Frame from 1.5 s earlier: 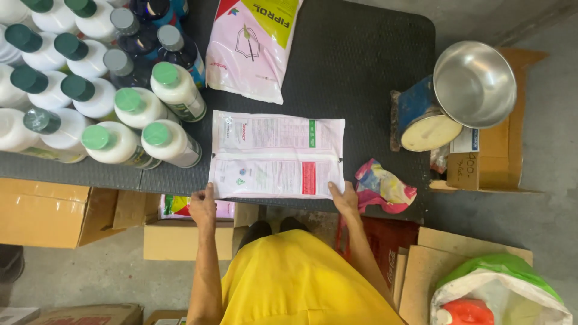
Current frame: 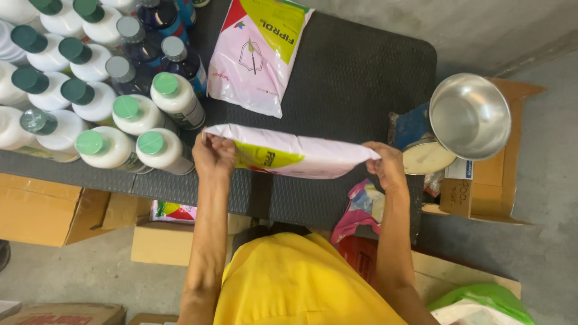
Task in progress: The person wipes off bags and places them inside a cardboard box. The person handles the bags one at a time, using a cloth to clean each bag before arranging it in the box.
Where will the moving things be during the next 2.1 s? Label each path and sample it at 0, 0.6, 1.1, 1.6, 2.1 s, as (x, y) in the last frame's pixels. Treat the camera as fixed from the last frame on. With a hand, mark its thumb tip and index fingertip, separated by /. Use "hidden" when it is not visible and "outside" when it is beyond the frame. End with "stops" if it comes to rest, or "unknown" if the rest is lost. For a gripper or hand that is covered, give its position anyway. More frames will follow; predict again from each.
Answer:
pink and yellow Fiprol bag: (291, 153) (283, 133) (278, 135) (272, 141) (275, 146)
left hand: (205, 127)/(206, 138) (211, 99)/(212, 104) (219, 114)/(223, 115) (227, 128)/(208, 130) (229, 122)/(219, 131)
right hand: (375, 152)/(365, 149) (331, 114)/(342, 101) (326, 115)/(334, 107) (316, 127)/(328, 132) (320, 137)/(323, 144)

